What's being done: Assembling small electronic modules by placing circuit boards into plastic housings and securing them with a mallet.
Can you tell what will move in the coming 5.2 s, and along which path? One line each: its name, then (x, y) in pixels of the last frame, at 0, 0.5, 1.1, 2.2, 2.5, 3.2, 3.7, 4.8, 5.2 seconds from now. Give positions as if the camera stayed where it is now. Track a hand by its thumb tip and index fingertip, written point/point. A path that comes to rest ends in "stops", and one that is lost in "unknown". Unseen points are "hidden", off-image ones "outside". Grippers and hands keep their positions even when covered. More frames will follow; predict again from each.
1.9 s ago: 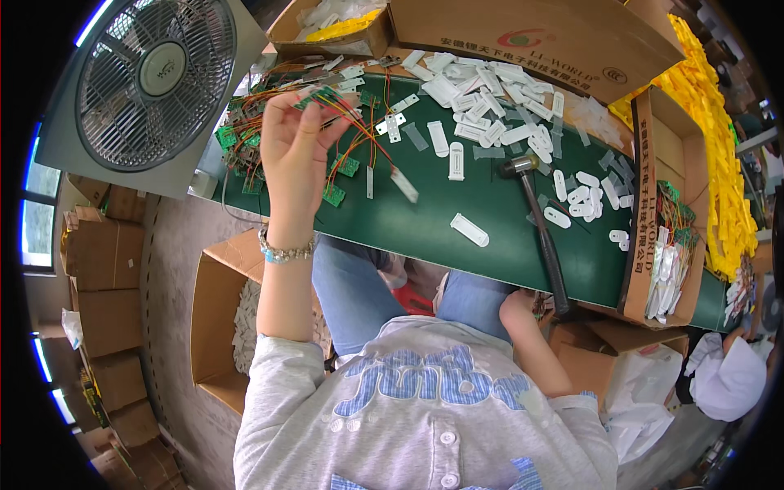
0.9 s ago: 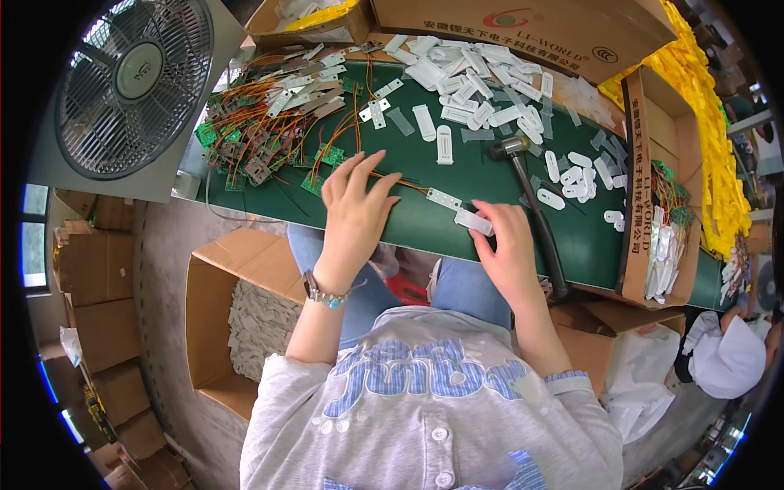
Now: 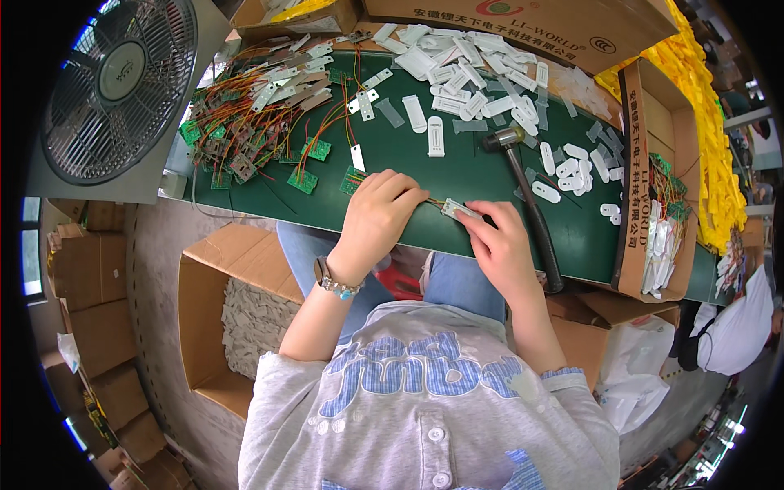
green circuit board wired to a white LED strip: (410, 196) (412, 197) (389, 197) (385, 204) (388, 199) (394, 181) (391, 184) (399, 177) (400, 177)
white plastic housing: (462, 213) (458, 214) (436, 214) (434, 210) stops
left hand: (417, 202)/(422, 196) (423, 218)/(432, 206) (404, 219)/(407, 211) (407, 216)/(401, 204) (406, 217)/(403, 200) (407, 219)/(420, 190) (407, 220)/(422, 190) unknown
right hand: (471, 233)/(459, 214) (468, 233)/(453, 214) (448, 235)/(431, 214) (449, 232)/(428, 213) (446, 232)/(426, 214) (445, 232)/(427, 213) (445, 231)/(428, 213) (443, 227)/(427, 203) (441, 228)/(425, 204)

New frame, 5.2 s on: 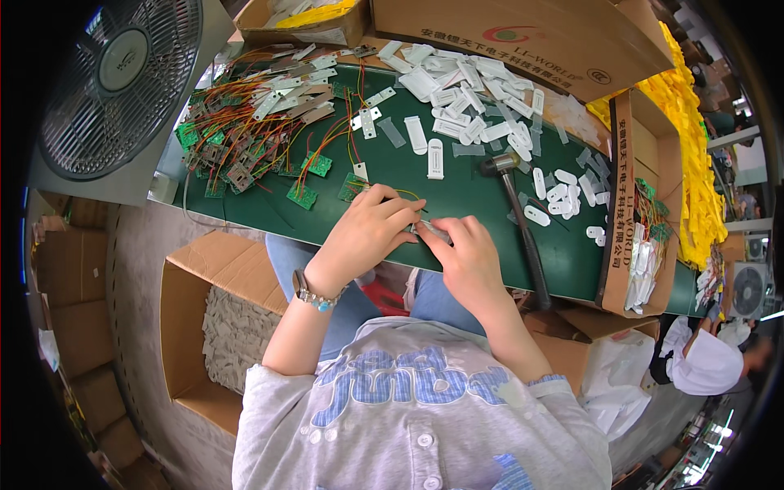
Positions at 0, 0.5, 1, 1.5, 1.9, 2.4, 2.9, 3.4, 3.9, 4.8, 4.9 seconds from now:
clear plastic cover: hidden hidden (552, 120) (481, 219) (474, 214) (439, 231) stops
black-handled mallet: (522, 224) (522, 224) (522, 224) (522, 224) (522, 224) (522, 224) (522, 224) (535, 219) (522, 271) (507, 237) (520, 224)
left hand: (413, 242)/(417, 220) (410, 238)/(411, 220) (415, 236)/(418, 218) (415, 238)/(418, 218) (414, 238)/(424, 201) (416, 240)/(425, 203) (416, 242)/(420, 223) (416, 236)/(424, 220) (418, 236)/(425, 221) (420, 244)/(425, 202) (416, 241)/(424, 199)
right hand: (436, 248)/(421, 224) (515, 147)/(513, 147) (542, 120)/(550, 117) (483, 245)/(484, 232) (482, 228)/(481, 214) (448, 246)/(433, 231) (452, 248)/(440, 230) (523, 270)/(532, 265) (527, 303)/(538, 288) (515, 285)/(525, 269) (523, 273)/(535, 256)

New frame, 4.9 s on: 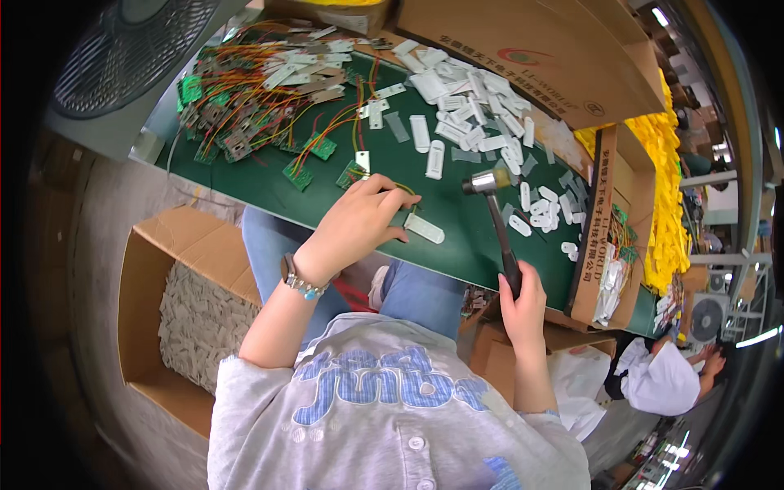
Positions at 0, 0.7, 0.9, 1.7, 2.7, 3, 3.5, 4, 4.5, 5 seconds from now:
green circuit board wired to a white LED strip: (396, 187) (426, 184) (640, 196) hidden hidden hidden hidden hidden hidden hidden
white plastic housing: (424, 228) (466, 190) (662, 214) hidden hidden hidden hidden hidden hidden hidden
clear plastic cover: (424, 228) (466, 190) (662, 214) hidden hidden hidden hidden hidden hidden hidden
white plastic housing: hidden hidden hidden (514, 126) (438, 230) (432, 230) stops
green circuit board wired to a white LED strip: (345, 120) (345, 120) (345, 120) (345, 120) (345, 120) (345, 120) (345, 120) (345, 120) (356, 139) (363, 98)
left hand: (402, 237)/(417, 196) (359, 204)/(371, 188) (368, 203)/(384, 178) (383, 204)/(402, 178) (388, 185)/(400, 176) (381, 130)/(380, 112) (332, 118)/(322, 100) (305, 116)/(298, 109) (366, 165)/(381, 146) (380, 112)/(384, 99)
right hand: (500, 278)/(512, 263) (459, 205)/(454, 177) (642, 229)/(650, 203) (515, 130)/(520, 124) (448, 241)/(447, 233) (431, 245)/(434, 229) (438, 248)/(429, 229) (440, 248)/(430, 230) stops

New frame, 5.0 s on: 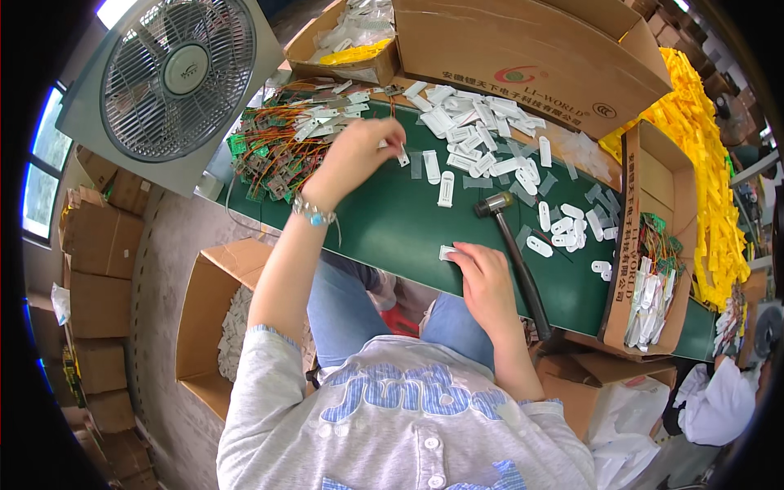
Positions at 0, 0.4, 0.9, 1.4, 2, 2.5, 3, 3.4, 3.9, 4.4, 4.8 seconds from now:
green circuit board wired to a white LED strip: (383, 142) (381, 138) (404, 197) (410, 195) (409, 196) (410, 233) (411, 239) (414, 237) (417, 238) stops
left hand: (395, 153)/(395, 141) (400, 129)/(388, 112) (425, 208)/(427, 199) (421, 205)/(422, 195) (422, 208)/(424, 201) (429, 262)/(441, 252) (427, 274)/(444, 257) (428, 269)/(440, 254) (425, 261)/(433, 252) (424, 277)/(432, 265) (420, 278)/(431, 266)
right hand: (466, 271)/(453, 255) (467, 269)/(459, 249) (539, 353)/(555, 362) (511, 378)/(527, 392) (468, 339)/(484, 356) (467, 275)/(472, 242) (469, 279)/(458, 259) stops

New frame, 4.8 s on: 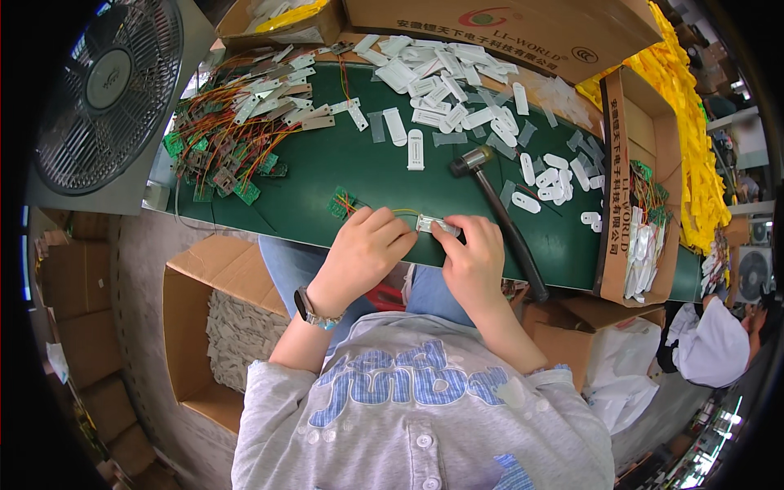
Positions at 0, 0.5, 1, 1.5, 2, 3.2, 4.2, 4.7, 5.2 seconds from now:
left hand: (398, 252)/(408, 237) (417, 237)/(407, 233) (413, 239)/(409, 222) (414, 243)/(420, 214) (415, 235)/(412, 215) (413, 236)/(415, 219) (411, 238)/(413, 221) (413, 237)/(415, 218) (416, 237)/(418, 208)

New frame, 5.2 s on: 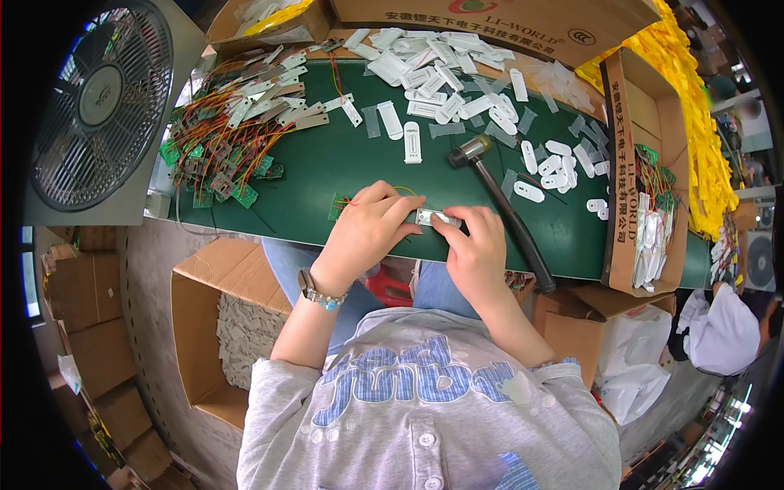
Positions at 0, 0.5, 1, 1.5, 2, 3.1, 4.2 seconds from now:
clear plastic cover: hidden hidden hidden (538, 117) (477, 228) (438, 217) (438, 219)
right hand: (451, 236)/(436, 218) (450, 235)/(438, 217) (534, 141)/(532, 133) (529, 122)/(541, 114) (489, 239)/(478, 216) (454, 231)/(444, 216) (455, 235)/(438, 217)

